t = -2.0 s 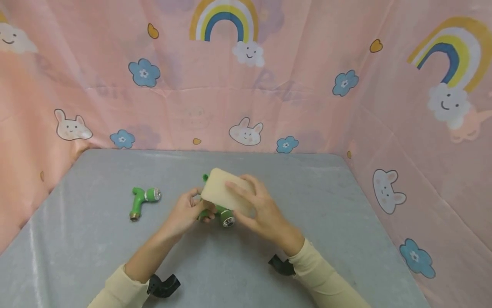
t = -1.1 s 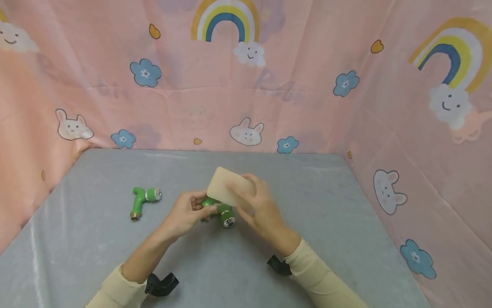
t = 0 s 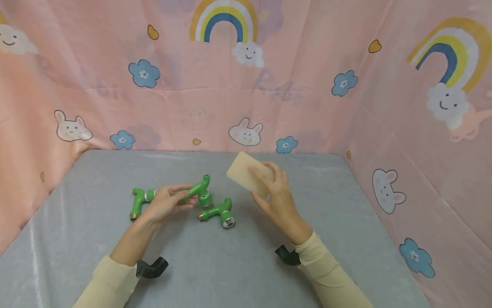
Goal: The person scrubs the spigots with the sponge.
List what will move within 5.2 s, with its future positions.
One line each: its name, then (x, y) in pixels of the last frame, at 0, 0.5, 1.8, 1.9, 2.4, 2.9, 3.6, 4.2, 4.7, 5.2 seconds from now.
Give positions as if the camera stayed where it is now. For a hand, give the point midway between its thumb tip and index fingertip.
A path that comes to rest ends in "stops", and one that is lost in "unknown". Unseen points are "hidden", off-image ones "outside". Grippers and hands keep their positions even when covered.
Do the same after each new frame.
cream rectangular sponge: (249, 173) (249, 173) (248, 174) (248, 174) (247, 174) (242, 176) (225, 192) (230, 188) (239, 190) (235, 190)
green spigot with chrome cap: (201, 189) (194, 191) (188, 190) stops
green spigot with chrome cap: (141, 198) (141, 198) (142, 198) (143, 198) (146, 189) (185, 188) (205, 190) (206, 193) (210, 192) (209, 190)
left hand: (200, 189) (191, 192) (149, 201) (148, 207) (150, 196) (188, 190) (214, 196) stops
right hand: (258, 179) (258, 179) (258, 180) (258, 180) (258, 180) (252, 183) (236, 199) (243, 194) stops

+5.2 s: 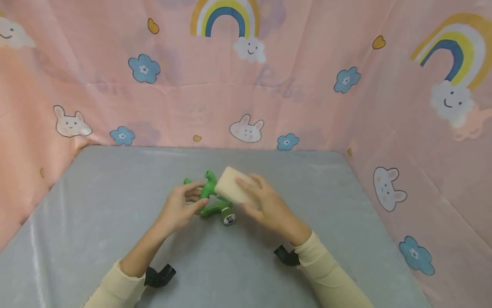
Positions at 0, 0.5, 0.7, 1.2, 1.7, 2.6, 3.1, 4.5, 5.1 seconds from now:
cream rectangular sponge: (237, 187) (247, 177) (238, 179) (231, 192) (232, 181) (240, 181) (230, 181) (229, 186) (233, 189)
green spigot with chrome cap: (210, 187) (205, 182) (213, 189) (204, 184) (216, 200) (211, 199) (209, 194) (208, 197) (210, 186)
left hand: (216, 193) (208, 186) (215, 190) (209, 185) (219, 190) (224, 198) (222, 196) (222, 196) (218, 192)
right hand: (247, 191) (258, 181) (252, 182) (244, 195) (245, 188) (250, 185) (244, 186) (240, 191) (243, 193)

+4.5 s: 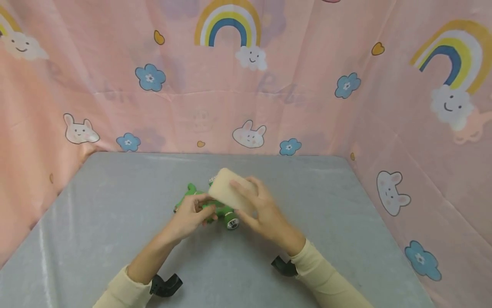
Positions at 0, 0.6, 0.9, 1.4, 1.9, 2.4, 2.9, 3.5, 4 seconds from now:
cream rectangular sponge: (231, 190) (236, 193) (242, 186) (244, 192) (238, 189) (245, 182) (242, 184) (238, 195) (234, 197)
green spigot with chrome cap: (211, 200) (213, 190) (213, 189) (212, 185) (212, 188) (211, 187) (211, 191) (200, 197) (204, 194)
left hand: (225, 199) (221, 195) (220, 196) (218, 192) (218, 192) (214, 194) (213, 194) (212, 187) (215, 185)
right hand: (242, 194) (246, 197) (251, 192) (252, 195) (250, 193) (256, 188) (253, 190) (248, 199) (243, 201)

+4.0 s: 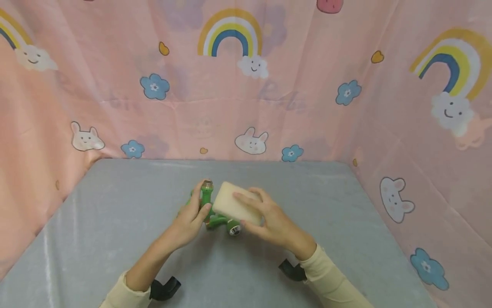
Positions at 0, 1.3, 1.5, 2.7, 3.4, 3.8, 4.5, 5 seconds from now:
cream rectangular sponge: (236, 203) (239, 202) (249, 198) (241, 191) (236, 195) (247, 184) (252, 177) (250, 179)
green spigot with chrome cap: (206, 200) (214, 194) (210, 192) (221, 207) (222, 210) (220, 204) (217, 196) (216, 197)
left hand: (218, 191) (219, 196) (213, 193) (225, 205) (227, 207) (223, 201) (218, 198) (217, 198)
right hand: (245, 207) (249, 203) (257, 199) (249, 198) (247, 199) (257, 189) (261, 185) (257, 187)

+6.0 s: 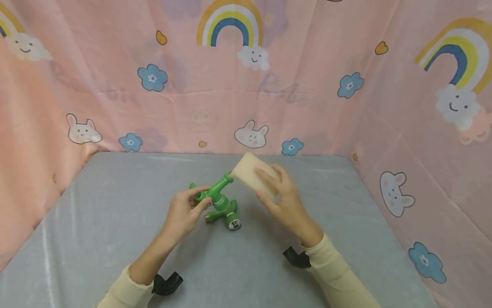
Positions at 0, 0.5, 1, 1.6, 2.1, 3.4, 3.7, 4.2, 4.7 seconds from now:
cream rectangular sponge: (254, 175) (243, 186) (250, 178) (249, 180) (235, 184) (249, 174) (238, 183) (252, 183) (241, 181)
green spigot with chrome cap: (217, 193) (215, 199) (218, 197) (216, 198) (216, 200) (216, 199) (223, 206) (213, 189) (204, 185)
left hand: (220, 194) (221, 199) (218, 198) (215, 192) (217, 193) (218, 197) (226, 203) (214, 189) (209, 188)
right hand: (262, 181) (251, 191) (262, 180) (256, 186) (245, 193) (259, 179) (252, 183) (258, 184) (250, 188)

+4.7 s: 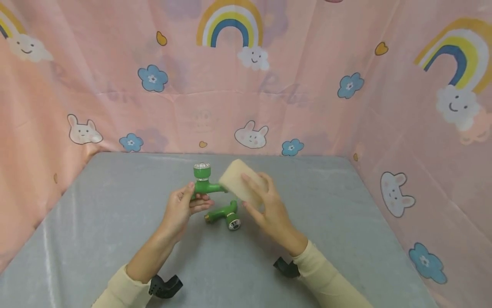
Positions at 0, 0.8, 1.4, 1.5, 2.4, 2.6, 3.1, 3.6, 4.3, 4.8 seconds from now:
cream rectangular sponge: (241, 181) (245, 180) (232, 188) (238, 185) (252, 177) (237, 186) (266, 170) (265, 179) (262, 185) (261, 190)
green spigot with chrome cap: (204, 185) (212, 190) (208, 193) (210, 193) (212, 191) (210, 193) (189, 180) (175, 181) (160, 185) (161, 193)
left hand: (209, 188) (218, 198) (221, 201) (221, 201) (219, 201) (220, 202) (199, 189) (183, 187) (168, 192) (169, 200)
right hand: (250, 188) (254, 186) (247, 193) (249, 192) (257, 184) (251, 189) (273, 174) (272, 181) (270, 187) (269, 191)

